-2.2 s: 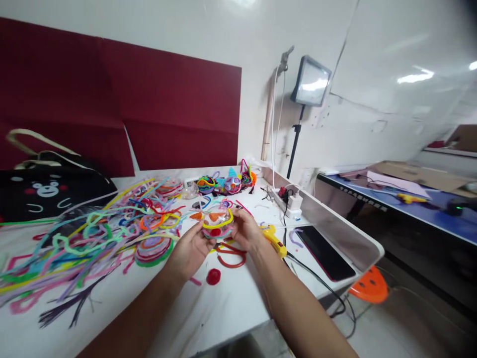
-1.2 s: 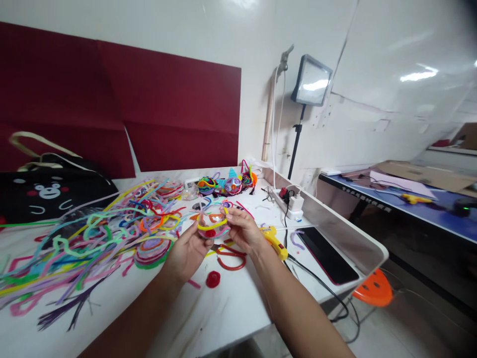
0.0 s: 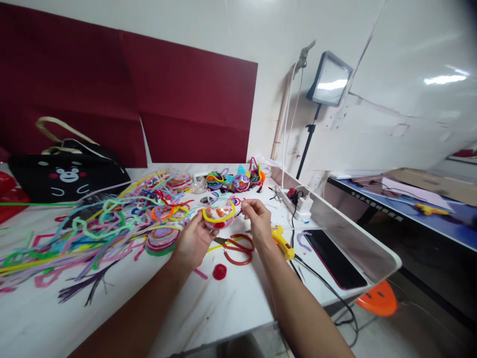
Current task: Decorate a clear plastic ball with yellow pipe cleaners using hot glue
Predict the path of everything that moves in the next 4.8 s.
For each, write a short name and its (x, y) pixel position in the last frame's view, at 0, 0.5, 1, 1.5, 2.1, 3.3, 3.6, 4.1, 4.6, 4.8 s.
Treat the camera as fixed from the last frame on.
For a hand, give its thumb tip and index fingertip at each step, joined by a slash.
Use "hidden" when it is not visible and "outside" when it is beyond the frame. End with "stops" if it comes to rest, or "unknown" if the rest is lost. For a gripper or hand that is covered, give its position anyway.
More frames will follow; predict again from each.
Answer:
right hand: (243, 203)/(243, 205) (230, 213)/(232, 217) (231, 213)/(234, 219) (231, 214)/(233, 219) (231, 215)/(233, 221) (236, 214)/(236, 218) (235, 213)/(236, 212) (227, 216)/(231, 218) (229, 213)/(234, 216) (228, 212)/(231, 216)

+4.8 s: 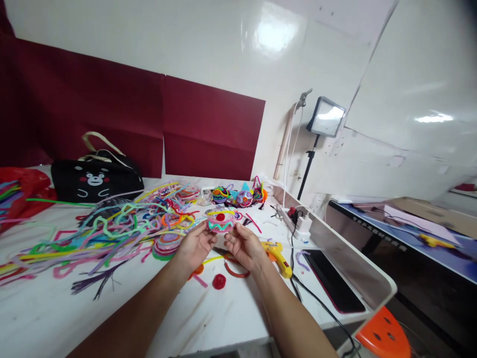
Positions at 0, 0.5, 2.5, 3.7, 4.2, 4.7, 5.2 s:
left hand: (210, 224)/(210, 221) (209, 224)/(206, 219) (202, 224)/(204, 218) (204, 224)/(199, 223) stops
right hand: (233, 223)/(235, 226) (238, 225)/(238, 225) (229, 238)/(221, 237) (216, 197)/(215, 190) (225, 203)/(223, 195) stops

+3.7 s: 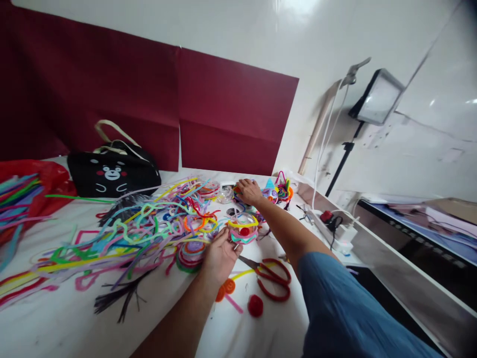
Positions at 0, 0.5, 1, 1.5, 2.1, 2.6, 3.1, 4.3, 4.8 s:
clear plastic ball decorated with pipe cleaners: (243, 228) (244, 228) (243, 227) (245, 228) (251, 228) (251, 226) (250, 225) (248, 226) (227, 207)
left hand: (233, 231)/(227, 230) (232, 229)/(227, 228) (230, 229)/(228, 229) (232, 229)/(229, 230) (237, 231)/(233, 230) (241, 230)/(236, 230) (241, 229)/(235, 232) (242, 229)/(233, 229) (221, 215)/(216, 219)
right hand: (239, 195)/(237, 186) (249, 201)/(246, 192) (251, 205)/(246, 198) (251, 203)/(246, 194) (250, 200)/(246, 191) (267, 193)/(264, 187) (295, 186)/(300, 191) (376, 92)/(346, 109) unknown

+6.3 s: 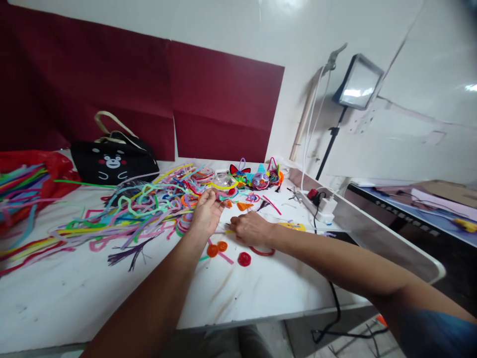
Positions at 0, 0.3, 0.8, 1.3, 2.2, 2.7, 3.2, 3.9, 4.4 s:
clear plastic ball decorated with pipe cleaners: (222, 186) (221, 184) (209, 181) (204, 179) (227, 196) (238, 195) (240, 198) (236, 201) (231, 200)
short yellow pipe cleaner: (226, 228) (229, 225) (229, 225) (226, 222) (237, 201) (243, 189) (241, 193) (234, 196) (235, 192)
left hand: (219, 190)/(213, 193) (217, 190)/(212, 193) (205, 189)/(200, 190) (201, 185)/(194, 188) (224, 192)/(223, 197) (233, 193)/(231, 201) (236, 194)/(233, 202) (233, 194)/(226, 205) (226, 193)/(221, 198)
right hand: (235, 234)/(234, 232) (238, 233)/(236, 229) (236, 234)/(236, 229) (230, 230)/(230, 227) (248, 189)/(249, 190) (245, 189)/(245, 191) (243, 191)/(244, 193) (236, 196)/(236, 198) (240, 193)/(244, 195)

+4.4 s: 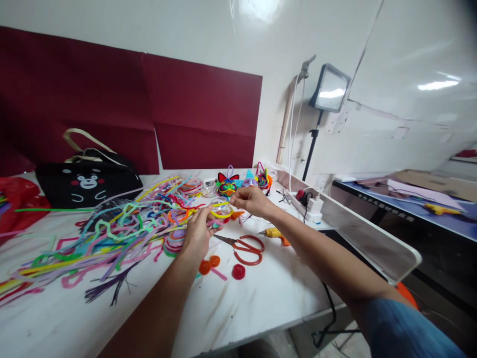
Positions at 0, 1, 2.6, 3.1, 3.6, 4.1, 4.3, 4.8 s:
clear plastic ball decorated with pipe cleaners: (221, 213) (215, 209) (213, 210) stops
short yellow pipe cleaner: (224, 204) (222, 201) (232, 211) (230, 211) (228, 213) (224, 213) stops
left hand: (214, 206)/(210, 212) (206, 206)/(203, 211) (204, 207)/(202, 211) (203, 206)/(201, 209) (201, 205)/(202, 205) stops
right hand: (229, 204)/(233, 206) (222, 201)/(232, 204) (221, 202)/(232, 206) stops

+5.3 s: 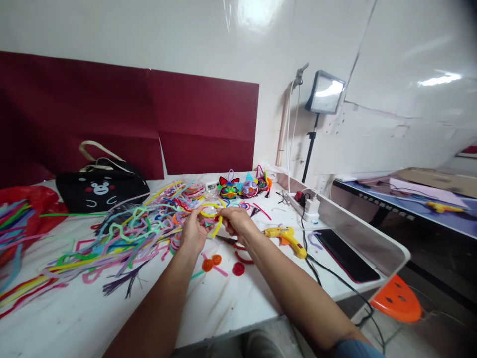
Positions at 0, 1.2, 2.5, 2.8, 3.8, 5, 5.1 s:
right hand: (218, 210)/(224, 217) (231, 212)/(226, 207) (226, 223)/(220, 209) (226, 224)/(220, 209) (230, 227)/(222, 211) (226, 229)/(221, 213) (226, 229)/(222, 212)

